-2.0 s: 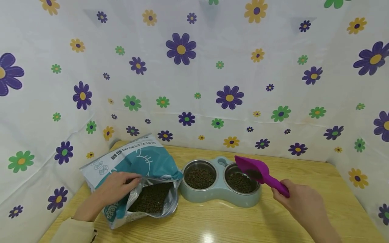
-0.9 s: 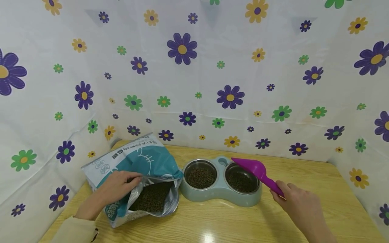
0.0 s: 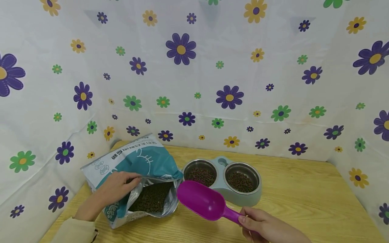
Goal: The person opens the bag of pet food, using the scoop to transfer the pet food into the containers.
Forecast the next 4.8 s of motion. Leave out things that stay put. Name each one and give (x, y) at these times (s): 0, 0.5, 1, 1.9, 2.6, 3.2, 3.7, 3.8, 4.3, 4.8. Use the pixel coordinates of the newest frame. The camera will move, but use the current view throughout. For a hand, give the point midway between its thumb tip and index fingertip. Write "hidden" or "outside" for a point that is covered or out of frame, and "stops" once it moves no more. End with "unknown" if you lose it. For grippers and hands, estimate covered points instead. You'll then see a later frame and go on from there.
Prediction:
purple plastic scoop: (213, 206) (187, 211) (183, 206) (168, 200) (175, 203) (178, 199) (181, 194) (184, 192) (214, 184) (248, 177)
right hand: (229, 214) (202, 218) (193, 215) (177, 206) (189, 208) (196, 206) (198, 204) (201, 203) (226, 195) (254, 189)

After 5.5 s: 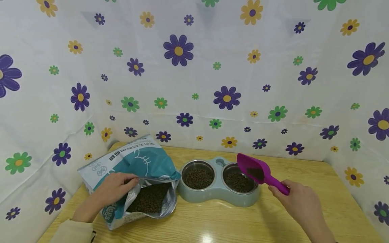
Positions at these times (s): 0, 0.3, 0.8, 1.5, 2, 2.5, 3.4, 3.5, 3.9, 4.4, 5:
purple plastic scoop: (260, 172) (259, 173) (256, 173) (251, 174) (247, 173) (222, 194) (175, 205) (174, 204) (167, 201) (173, 205) (175, 199)
right hand: (263, 187) (262, 186) (260, 187) (256, 185) (254, 189) (230, 210) (185, 214) (181, 211) (175, 199) (189, 207) (193, 207)

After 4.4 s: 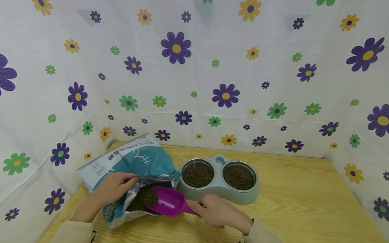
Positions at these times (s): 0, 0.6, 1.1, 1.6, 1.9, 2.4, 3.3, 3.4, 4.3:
purple plastic scoop: (173, 204) (175, 198) (183, 198) (218, 180) (241, 172) (253, 173) (254, 173) (251, 175) (281, 172)
right hand: (189, 206) (193, 206) (201, 206) (230, 192) (249, 184) (260, 184) (260, 186) (258, 187) (281, 185)

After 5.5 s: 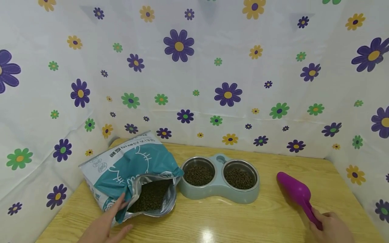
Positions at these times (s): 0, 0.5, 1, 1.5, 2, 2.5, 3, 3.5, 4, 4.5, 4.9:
teal and white pet food bag: (134, 175) (134, 175) (134, 175) (134, 175) (133, 175) (126, 169) (116, 154) (115, 155) (116, 156) (116, 157) (118, 159)
left hand: (129, 203) (131, 208) (131, 209) (130, 212) (122, 216) (87, 189) (64, 138) (70, 141) (85, 141) (87, 143) (98, 143)

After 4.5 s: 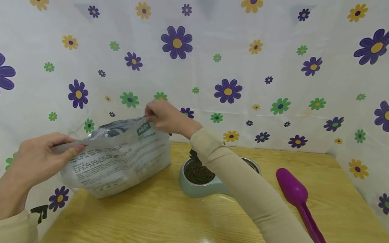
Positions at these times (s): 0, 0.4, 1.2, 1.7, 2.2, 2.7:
left hand: (86, 145) (98, 144) (104, 121) (105, 130) (113, 129) unknown
right hand: (145, 119) (142, 126) (137, 111) (132, 121) (128, 123) unknown

